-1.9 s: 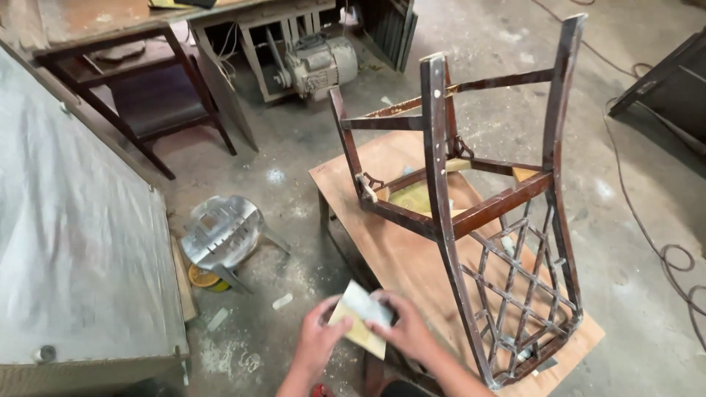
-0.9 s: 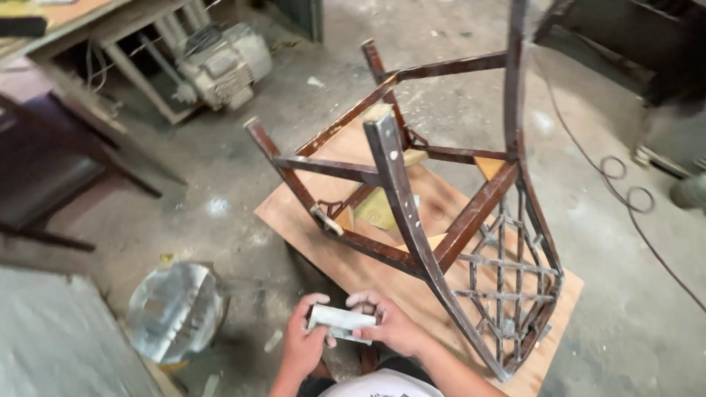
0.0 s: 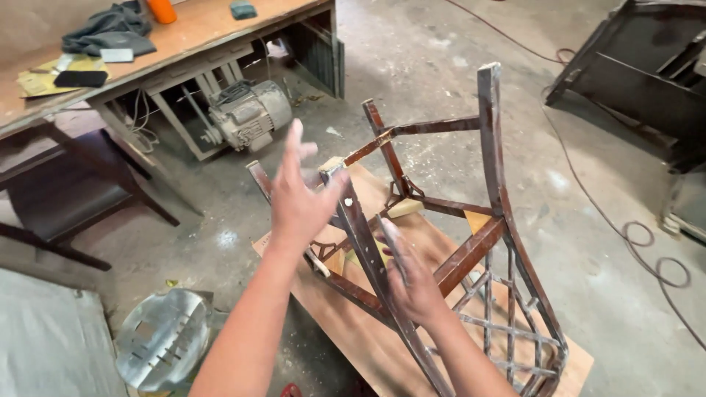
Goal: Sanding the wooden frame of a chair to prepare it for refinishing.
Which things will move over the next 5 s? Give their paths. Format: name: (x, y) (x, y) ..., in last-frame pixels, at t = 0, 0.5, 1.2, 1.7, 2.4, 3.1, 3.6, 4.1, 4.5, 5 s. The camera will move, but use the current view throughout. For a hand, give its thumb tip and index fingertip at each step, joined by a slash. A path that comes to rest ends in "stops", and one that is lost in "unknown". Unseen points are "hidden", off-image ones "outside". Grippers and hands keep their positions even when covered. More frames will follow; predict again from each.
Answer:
folded grey sandpaper with yellow backing: (392, 243) (342, 221) (330, 226) (332, 225) (332, 205) (344, 207) (337, 197) (354, 239) (353, 217) (343, 200)
left hand: (345, 175)/(295, 123) (357, 138)/(365, 146) (342, 145)/(352, 151) (343, 142)/(353, 146) (345, 140)/(360, 145) (349, 138)/(362, 140) (353, 138)/(365, 141) stops
right hand: (388, 259)/(387, 225) (332, 240)/(334, 201) (334, 253)/(320, 212) (335, 253)/(322, 211) (331, 233)/(323, 189) (321, 241)/(339, 192) (321, 223)/(331, 180) (346, 262)/(347, 227) (328, 257)/(346, 203) (322, 239)/(337, 190)

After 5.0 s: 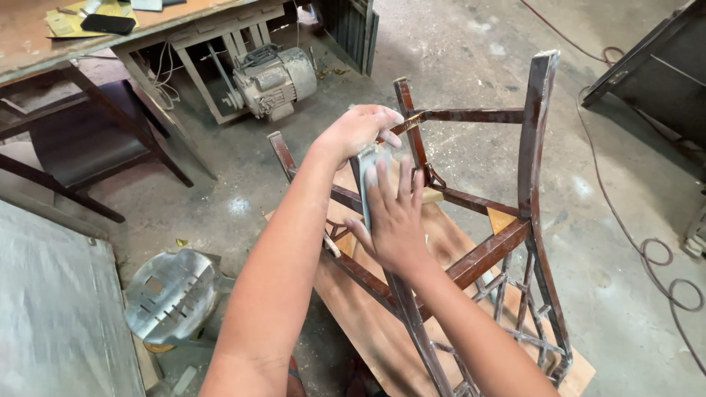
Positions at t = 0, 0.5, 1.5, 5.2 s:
folded grey sandpaper with yellow backing: (371, 182) (368, 206) (436, 347) hidden
left hand: (392, 114)/(399, 119) (389, 114)/(396, 120) (403, 223)/(329, 154) unknown
right hand: (344, 220)/(366, 171) (367, 243)/(365, 196) (437, 347)/(444, 349) (494, 279)/(491, 278)

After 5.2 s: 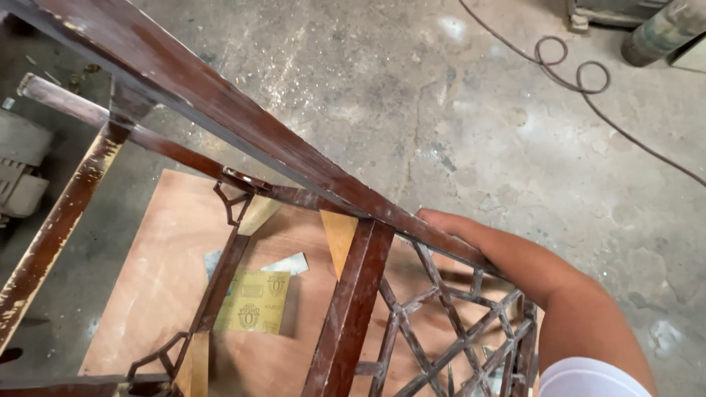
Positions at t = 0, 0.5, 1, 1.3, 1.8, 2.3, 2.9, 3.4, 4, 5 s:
folded grey-green sandpaper: hidden (493, 168) outside outside outside outside outside hidden outside outside
right hand: (413, 234)/(410, 231) (496, 145)/(496, 142) outside outside outside outside outside unknown

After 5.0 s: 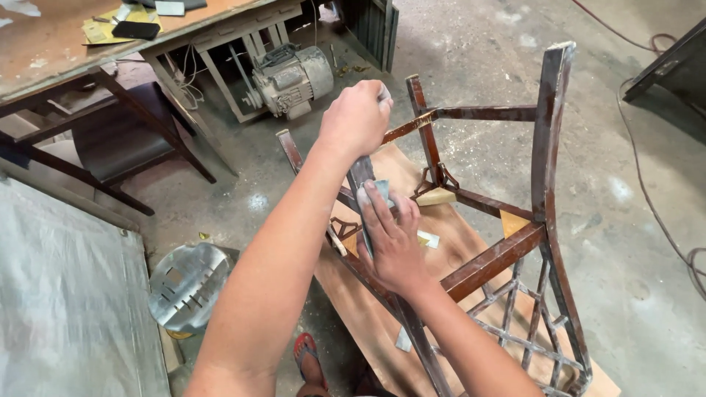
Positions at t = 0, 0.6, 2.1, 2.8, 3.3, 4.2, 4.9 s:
folded grey-green sandpaper: (374, 207) (375, 207) (378, 205) (381, 196) (377, 204) (364, 188) (356, 211)
left hand: (387, 102)/(385, 113) (386, 108)/(382, 116) (391, 101)/(393, 101) (396, 101)/(410, 96) stops
right hand: (359, 233)/(358, 195) (367, 240)/(358, 199) (357, 241)/(372, 200) (333, 233)/(375, 178) (351, 226)/(374, 190) (322, 208)/(365, 168) (326, 220)/(368, 189)

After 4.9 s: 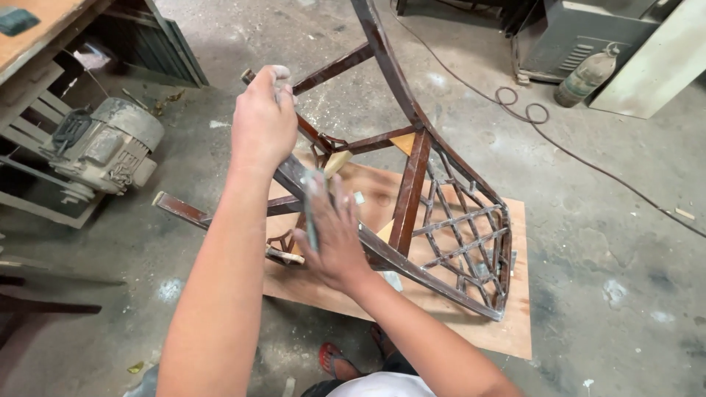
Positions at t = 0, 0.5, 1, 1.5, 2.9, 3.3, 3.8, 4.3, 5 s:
folded grey-green sandpaper: (313, 204) (343, 228) (469, 263) (433, 232) (313, 199) (316, 198) (318, 192) stops
left hand: (281, 88)/(290, 79) (283, 87)/(291, 79) (291, 89)/(300, 94) (285, 106)/(288, 99) (287, 101)/(290, 98) (283, 100)/(287, 98) (287, 102)/(288, 100) (287, 104)/(288, 103) (285, 98)/(284, 98)
right hand: (295, 229)/(308, 180) (326, 244)/(343, 205) (470, 265)/(478, 261) (435, 224)/(419, 225) (318, 212)/(306, 187) (319, 212)/(307, 189) (322, 215)/(306, 202) (317, 208)/(299, 195) (324, 208)/(311, 190)

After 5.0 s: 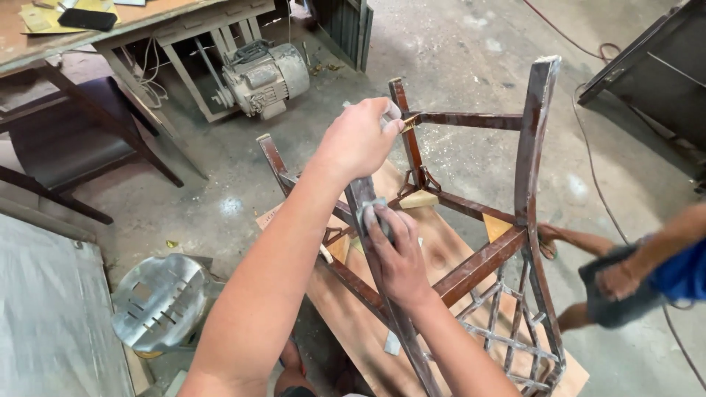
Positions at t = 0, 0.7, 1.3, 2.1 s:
right hand: (367, 237)/(366, 215) (352, 231)/(359, 206) (364, 240)/(354, 216) (342, 257)/(361, 211)

